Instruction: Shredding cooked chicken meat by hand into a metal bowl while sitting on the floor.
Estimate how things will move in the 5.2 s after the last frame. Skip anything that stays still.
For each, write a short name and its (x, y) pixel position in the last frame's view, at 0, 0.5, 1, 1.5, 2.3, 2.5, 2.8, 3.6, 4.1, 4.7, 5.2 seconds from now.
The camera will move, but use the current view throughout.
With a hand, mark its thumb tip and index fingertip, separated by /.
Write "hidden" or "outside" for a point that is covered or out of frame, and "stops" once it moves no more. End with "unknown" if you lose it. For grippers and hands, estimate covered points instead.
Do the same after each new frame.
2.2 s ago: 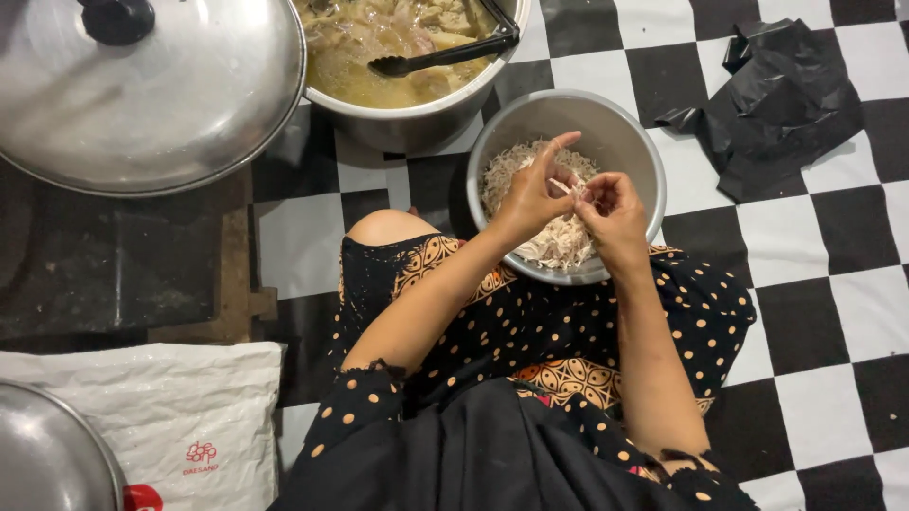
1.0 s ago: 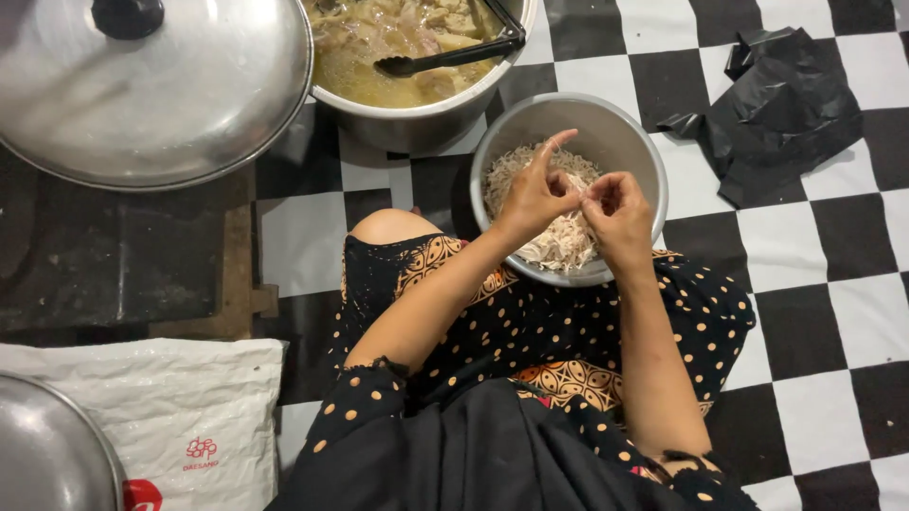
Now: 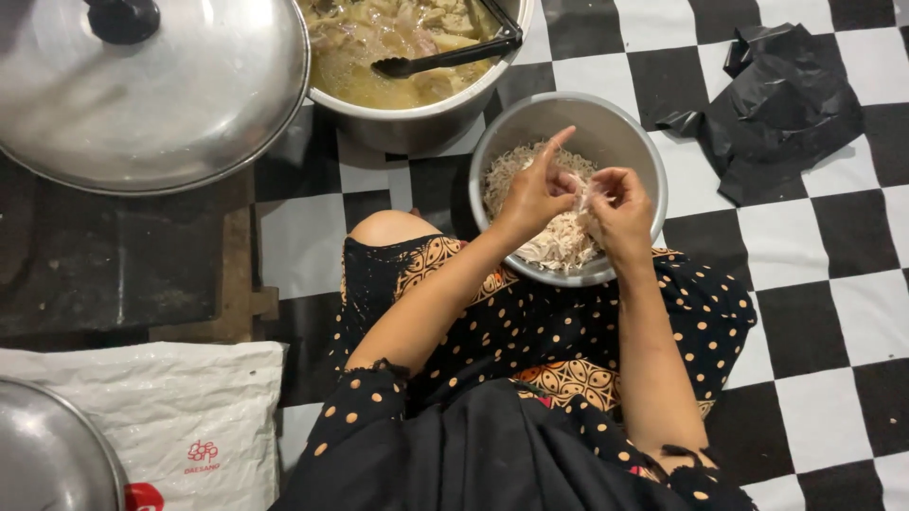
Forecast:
left hand: (574, 203)/(571, 127) (580, 199)/(565, 119) (570, 196)/(578, 132) (585, 209)/(586, 191) (579, 200)/(583, 162) (571, 197)/(573, 160) (582, 196)/(580, 157) (579, 192)/(571, 145) (584, 196)/(573, 145) (586, 192)/(585, 169) (577, 193)/(578, 153)
right hand: (590, 194)/(594, 176) (608, 189)/(603, 173) (617, 187)/(618, 167) (606, 204)/(604, 195) (590, 205)/(605, 184) (605, 201)/(616, 177) (592, 199)/(602, 187) (613, 192)/(616, 183) (609, 195)/(607, 182) (587, 194)/(596, 180) (582, 194)/(594, 184)

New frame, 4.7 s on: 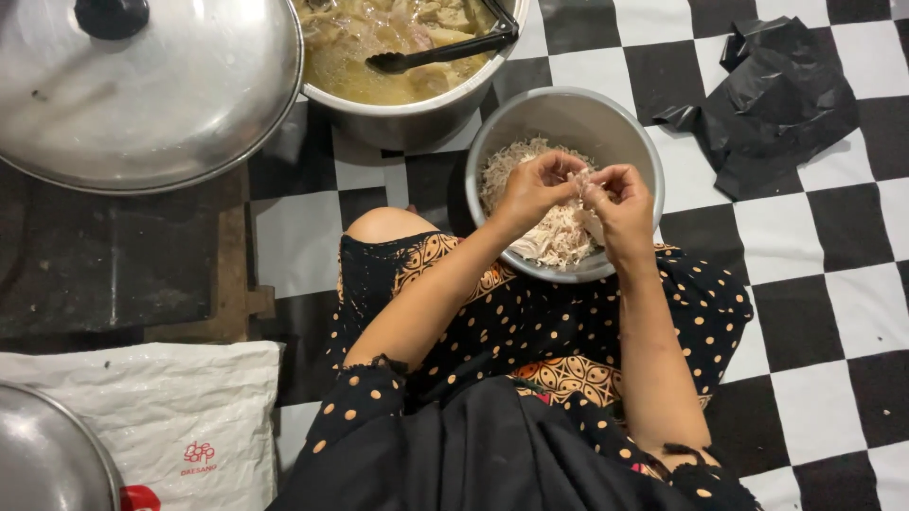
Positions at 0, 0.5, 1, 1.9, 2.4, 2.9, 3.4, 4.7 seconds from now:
left hand: (585, 187)/(584, 164) (576, 189)/(577, 148) (577, 189)/(571, 139) (575, 186)/(574, 140) (575, 190)/(576, 143) (577, 192)/(580, 141) (583, 193)/(583, 139) (583, 188)/(575, 133)

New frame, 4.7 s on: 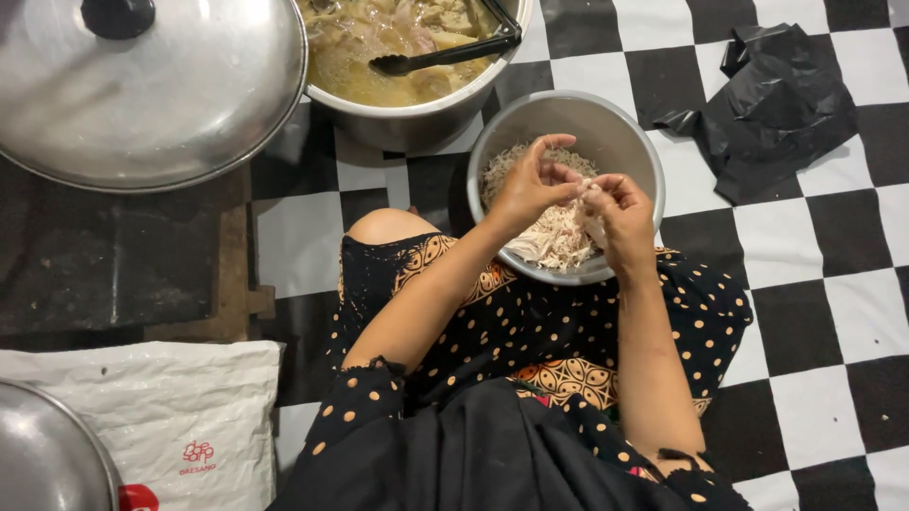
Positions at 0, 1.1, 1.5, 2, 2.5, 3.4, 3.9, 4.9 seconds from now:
piece of cooked chicken: (588, 187) (588, 190) (584, 187) (583, 188) (581, 189) (608, 157) hidden hidden
piece of cooked chicken: (524, 248) (524, 248) (524, 248) (524, 248) (524, 248) (524, 248) (540, 231) (578, 190)
left hand: (581, 192)/(573, 137) (579, 196)/(578, 139) (579, 198)/(580, 136) (575, 190)/(577, 135) (574, 202)/(581, 175) (605, 165)/(590, 111) (523, 230)/(529, 221) (577, 195)/(564, 165)
right hand: (583, 194)/(587, 183) (600, 190)/(599, 174) (593, 191)/(592, 176) (580, 200)/(582, 189) (591, 189)/(611, 178) (607, 164)/(618, 149) (614, 171)/(608, 160) (587, 205)/(589, 191)

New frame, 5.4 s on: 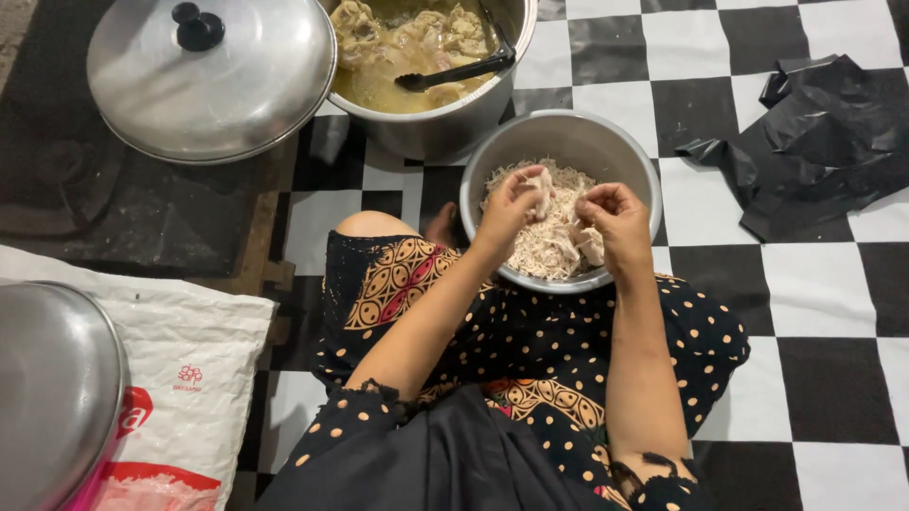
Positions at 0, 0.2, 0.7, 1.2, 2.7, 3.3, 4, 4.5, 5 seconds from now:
piece of cooked chicken: (541, 190) (548, 200) (545, 198) (551, 201) (560, 203) (550, 203) (551, 204) (553, 205) (563, 204)
left hand: (545, 193)/(543, 167) (568, 211)/(555, 178) (557, 202)/(537, 161) (563, 204)/(542, 162) (570, 206)/(551, 163) (565, 211)/(552, 162) (546, 194)/(551, 169) (533, 211)/(527, 161) (565, 213)/(561, 175)
right hand: (579, 205)/(589, 192) (565, 208)/(573, 196) (568, 204)/(569, 192) (570, 210)/(574, 197) (574, 213)/(582, 199) (592, 203)/(588, 191) (547, 218)/(555, 199) (559, 213)/(566, 203) (569, 218)/(571, 197)

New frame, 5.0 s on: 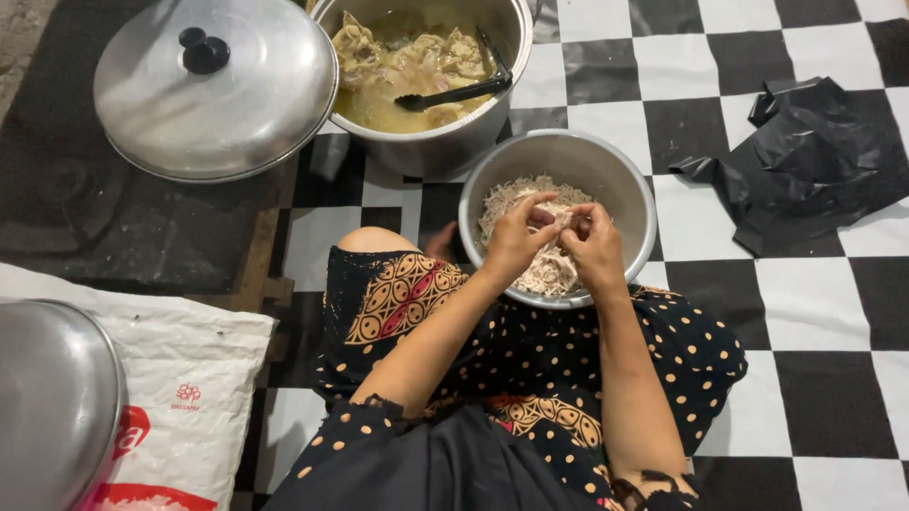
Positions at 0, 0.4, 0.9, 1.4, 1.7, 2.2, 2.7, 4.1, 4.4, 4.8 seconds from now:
piece of cooked chicken: (560, 220) (584, 223) (564, 212) (590, 216) (563, 216) (582, 220) stops
left hand: (562, 229)/(558, 192) (541, 218)/(536, 178) (554, 225)/(534, 171) (549, 220)/(533, 166) (553, 224)/(527, 165) (558, 223)/(522, 160) (551, 226)/(536, 169) (561, 225)/(542, 168) (562, 222)/(539, 162) (565, 224)/(545, 161)
right hand: (566, 234)/(568, 213) (599, 227)/(601, 200) (560, 229)/(573, 206) (577, 217)/(599, 192) (556, 233)/(562, 218) (571, 227)/(590, 206) (562, 238)/(580, 210) (569, 227)/(578, 212) stops

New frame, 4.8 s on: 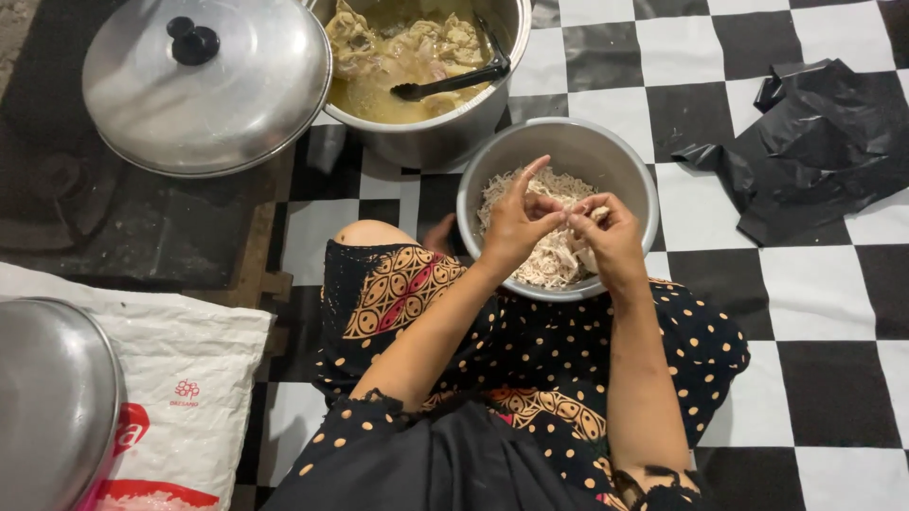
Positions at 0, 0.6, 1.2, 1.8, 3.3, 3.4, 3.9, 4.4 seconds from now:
piece of cooked chicken: (579, 213) (574, 212) (593, 209) (615, 211) (569, 209) (572, 207) (572, 209) (589, 207)
left hand: (565, 217)/(544, 152) (558, 218)/(543, 152) (554, 198)/(542, 156) (538, 202)/(528, 159) (563, 220)/(559, 171) (563, 221)/(557, 173) (559, 220)/(542, 164) (561, 215)/(538, 159)
right hand: (566, 219)/(572, 205) (565, 227)/(569, 213) (579, 212)/(580, 199) (603, 212)/(609, 194) (564, 221)/(573, 196) (575, 219)/(581, 196) (571, 215)/(576, 198) (586, 212)/(593, 197)

